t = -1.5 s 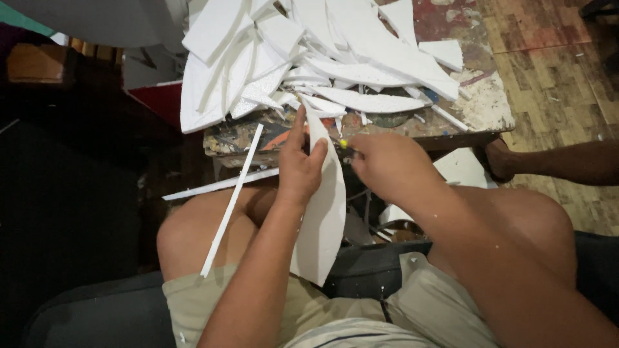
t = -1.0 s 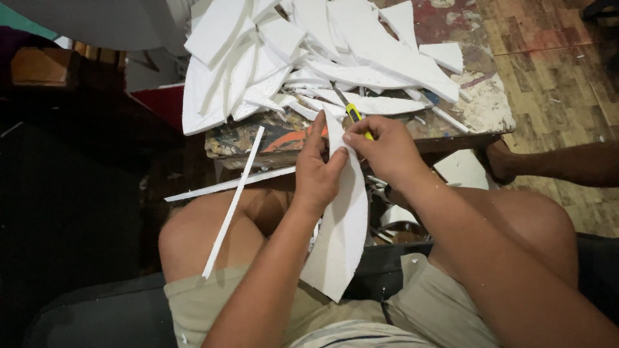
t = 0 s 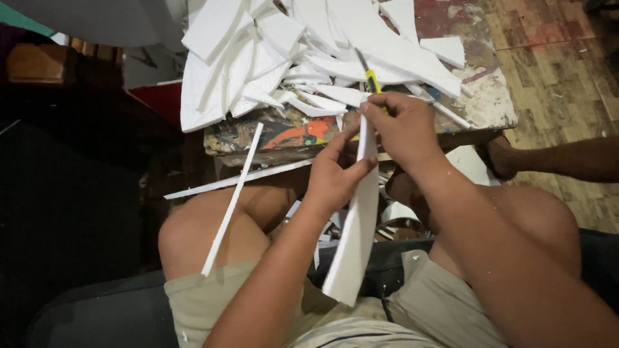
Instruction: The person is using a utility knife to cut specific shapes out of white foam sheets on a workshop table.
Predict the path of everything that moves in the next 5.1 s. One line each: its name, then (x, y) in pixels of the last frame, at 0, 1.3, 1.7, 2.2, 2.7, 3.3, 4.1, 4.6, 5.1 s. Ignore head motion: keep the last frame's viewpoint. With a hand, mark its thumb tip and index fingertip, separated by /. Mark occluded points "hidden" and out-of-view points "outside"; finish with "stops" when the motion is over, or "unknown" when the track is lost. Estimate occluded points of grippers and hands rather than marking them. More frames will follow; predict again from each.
curved horn-shaped white foam piece: (360, 211) (241, 80) (250, 73) (236, 67) (240, 65) (238, 64) (245, 65) stops
yellow utility knife: (372, 82) (348, 118) (348, 121) (343, 135) (340, 141) (343, 142) (345, 151) (342, 150) (338, 145)
left hand: (377, 159)/(360, 124) (308, 130)/(301, 129) (314, 134)/(307, 125) (297, 127)/(294, 124) (303, 124)/(300, 123) (304, 127)/(301, 124) stops
right hand: (367, 104)/(368, 99) (342, 138)/(341, 136) (341, 144)/(340, 141) (346, 150)/(340, 131) (348, 154)/(342, 137) (353, 158)/(340, 134) (357, 165)/(340, 145) (355, 169)/(339, 144) (355, 160)/(341, 140)

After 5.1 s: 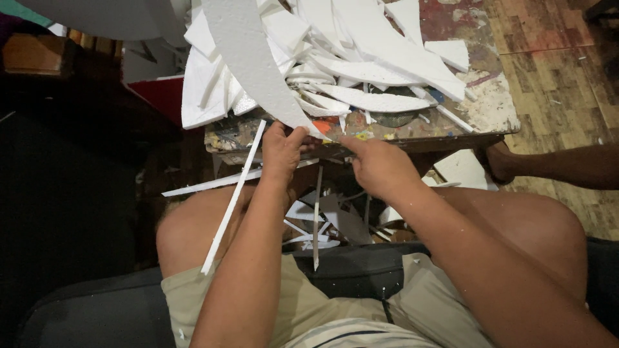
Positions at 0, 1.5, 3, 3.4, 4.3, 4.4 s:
curved horn-shaped white foam piece: (251, 64) (300, 121) (319, 169) (312, 167) stops
yellow utility knife: (340, 145) (363, 140) (353, 137) (328, 137) stops
left hand: (307, 129)/(302, 123) (327, 137)/(315, 129) (307, 129)/(292, 113) (312, 132)/(297, 115) stops
right hand: (357, 161)/(343, 140) (349, 150)/(351, 147) (354, 152)/(351, 144) (327, 150)/(325, 133) (327, 151)/(320, 125) (327, 151)/(319, 124)

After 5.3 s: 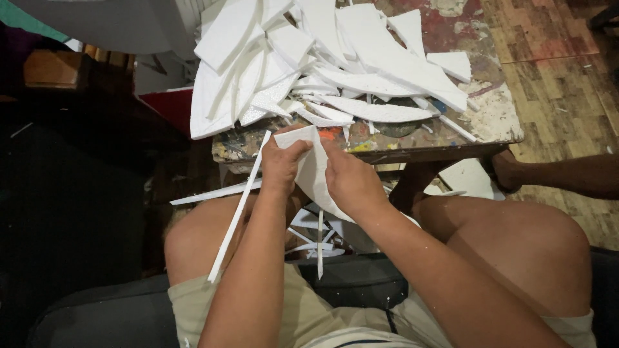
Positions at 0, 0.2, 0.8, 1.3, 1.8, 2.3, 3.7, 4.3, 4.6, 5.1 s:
right hand: (328, 164)/(323, 141) (327, 164)/(323, 142) (326, 164)/(323, 141) (334, 151)/(329, 131) (330, 154)/(327, 132) (329, 158)/(322, 134) stops

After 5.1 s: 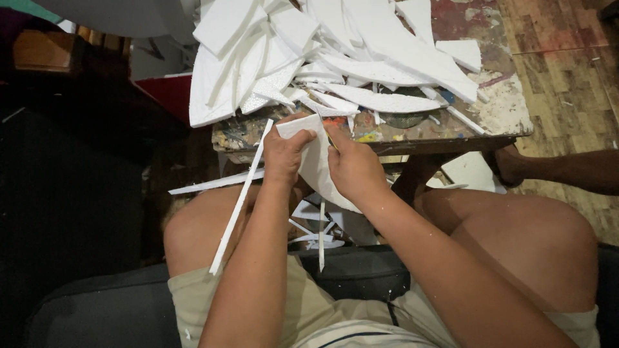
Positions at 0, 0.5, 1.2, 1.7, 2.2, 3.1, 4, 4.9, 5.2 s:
curved horn-shaped white foam piece: (317, 167) (318, 168) (331, 194) (330, 200) (348, 193) (346, 203) (330, 210) (336, 133) (318, 96)
yellow utility knife: (332, 142) (332, 143) (365, 131) (345, 145) (342, 148) (336, 144) (352, 139) (369, 131) (376, 132)
left hand: (320, 133)/(304, 117) (321, 133)/(306, 117) (317, 137)/(302, 121) (305, 119)/(300, 117) (317, 129)/(310, 127) (317, 133)/(311, 132) (310, 127)/(306, 123) (332, 137)/(325, 122) (317, 101)/(309, 95)
right hand: (330, 150)/(325, 129) (330, 152)/(326, 132) (361, 140)/(345, 119) (340, 150)/(338, 135) (345, 146)/(342, 154) (338, 144)/(335, 150) (352, 139)/(354, 146) (339, 134)/(345, 131) (345, 140)/(351, 142)

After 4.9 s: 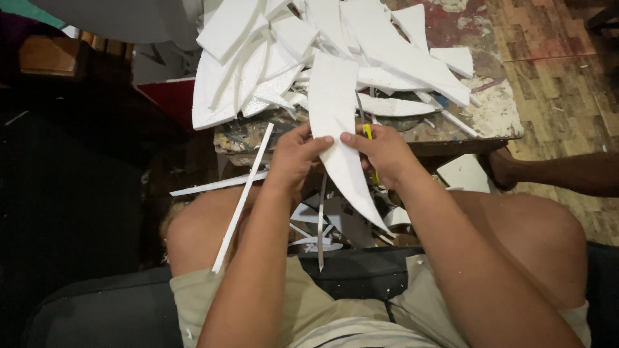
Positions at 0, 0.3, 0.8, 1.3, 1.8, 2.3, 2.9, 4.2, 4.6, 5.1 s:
curved horn-shaped white foam piece: (336, 135) (319, 100) (318, 88) (307, 87) (305, 69) (296, 64) (294, 59) (299, 68) (302, 72) (346, 152)
yellow utility knife: (368, 133) (374, 134) (380, 138) (371, 136) (380, 136) (381, 136) (364, 154) (361, 157) (363, 156) (405, 130)
left hand: (332, 138)/(325, 124) (318, 105)/(309, 99) (313, 82)/(306, 75) (323, 96)/(303, 80) (317, 78)/(307, 62) (305, 74)/(299, 58) (306, 72)/(299, 55) (307, 80)/(280, 51) (311, 89)/(282, 54) (340, 186)/(342, 159)
right hand: (339, 136)/(344, 133) (345, 141)/(351, 144) (343, 140)/(351, 149) (344, 124)/(343, 132) (349, 126)/(345, 117) (354, 148)/(358, 135) (348, 164)/(352, 166) (346, 164)/(355, 162) (350, 162)/(354, 168) (390, 100)/(392, 111)

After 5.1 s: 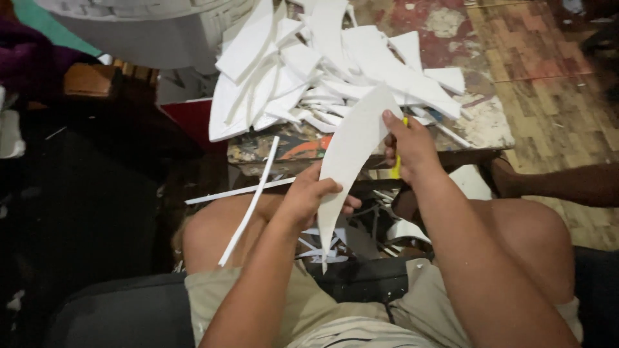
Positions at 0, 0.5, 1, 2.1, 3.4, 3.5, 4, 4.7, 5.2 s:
curved horn-shaped white foam piece: (346, 159) (335, 177) (336, 185) (344, 177) (345, 176) (345, 176) (346, 176) (348, 173) (348, 172)
yellow utility knife: (400, 140) (388, 143) (360, 135) (361, 129) (358, 126) (358, 126) (354, 121) (352, 111) (353, 109)
left hand: (340, 189)/(342, 166) (337, 172)/(333, 151) (336, 175)/(321, 146) (346, 172)/(329, 135) stops
right hand: (385, 113)/(388, 123) (368, 129)/(375, 129) (362, 134)/(357, 127) (354, 112)/(351, 107) (351, 111)/(348, 106) (352, 111)/(348, 106) (354, 113)/(350, 107) (359, 114)/(353, 109) (360, 115)/(355, 112)

